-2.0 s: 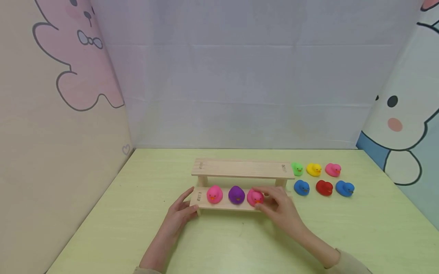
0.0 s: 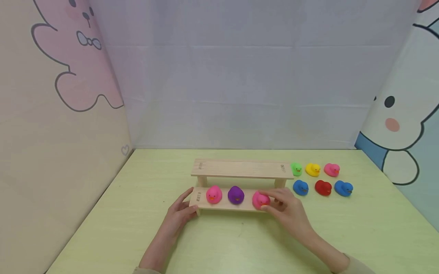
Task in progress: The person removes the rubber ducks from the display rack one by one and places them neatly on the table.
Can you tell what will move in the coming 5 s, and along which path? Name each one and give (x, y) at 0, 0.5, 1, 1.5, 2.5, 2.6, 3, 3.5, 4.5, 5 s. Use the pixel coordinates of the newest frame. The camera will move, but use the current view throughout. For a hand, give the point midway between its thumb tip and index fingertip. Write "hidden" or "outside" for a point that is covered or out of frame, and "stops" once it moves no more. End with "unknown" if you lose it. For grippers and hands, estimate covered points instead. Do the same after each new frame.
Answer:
pink rubber duck: (261, 200) (269, 202) (283, 201) (300, 199) (311, 203) (311, 204) (310, 207) (310, 214) stops
right hand: (259, 199) (268, 201) (283, 200) (300, 199) (310, 203) (310, 205) (310, 209) (310, 214) (310, 215) (308, 211)

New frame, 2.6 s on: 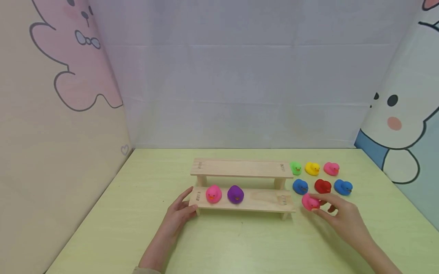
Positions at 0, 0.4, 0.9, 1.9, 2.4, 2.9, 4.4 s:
pink rubber duck: (311, 202) (310, 206) (310, 213) stops
right hand: (310, 204) (310, 208) (310, 214) (310, 214) (307, 210) (302, 199) (247, 191)

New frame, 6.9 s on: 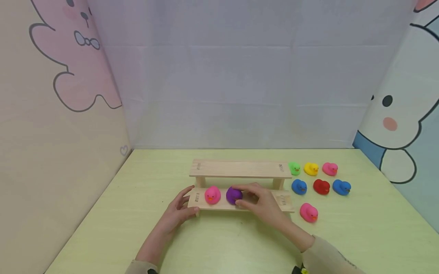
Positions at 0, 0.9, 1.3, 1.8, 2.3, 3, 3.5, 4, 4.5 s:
purple rubber duck: (234, 196) (235, 196) (238, 197) (253, 197) (279, 190) (310, 193) (323, 196) (328, 202) (333, 211)
right hand: (233, 195) (235, 195) (238, 195) (255, 197) (282, 191) (312, 194) (327, 198) (330, 205) (334, 212)

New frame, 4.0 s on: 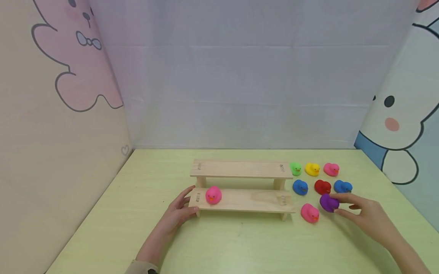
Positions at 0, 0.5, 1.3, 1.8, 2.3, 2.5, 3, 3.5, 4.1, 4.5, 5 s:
purple rubber duck: (329, 202) (334, 212) stops
right hand: (331, 205) (335, 212) stops

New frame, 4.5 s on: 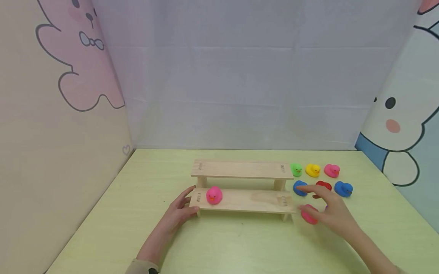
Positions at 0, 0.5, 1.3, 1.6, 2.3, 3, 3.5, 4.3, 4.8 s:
pink rubber duck: (214, 196) (214, 196) (214, 196) (214, 196) (214, 196) (222, 198) (243, 201) (291, 203) (319, 204)
right hand: (297, 197) (261, 198) (220, 196) (211, 195) (210, 197) (218, 199) (240, 202) (288, 202) (315, 204)

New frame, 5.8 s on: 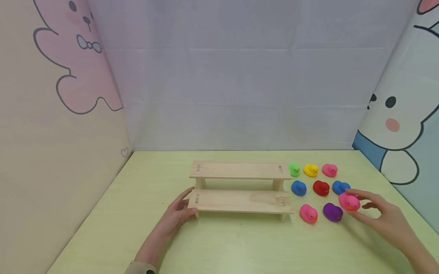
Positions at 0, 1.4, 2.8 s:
pink rubber duck: (349, 202) (356, 211) (356, 211)
right hand: (346, 201) (352, 211) (353, 211)

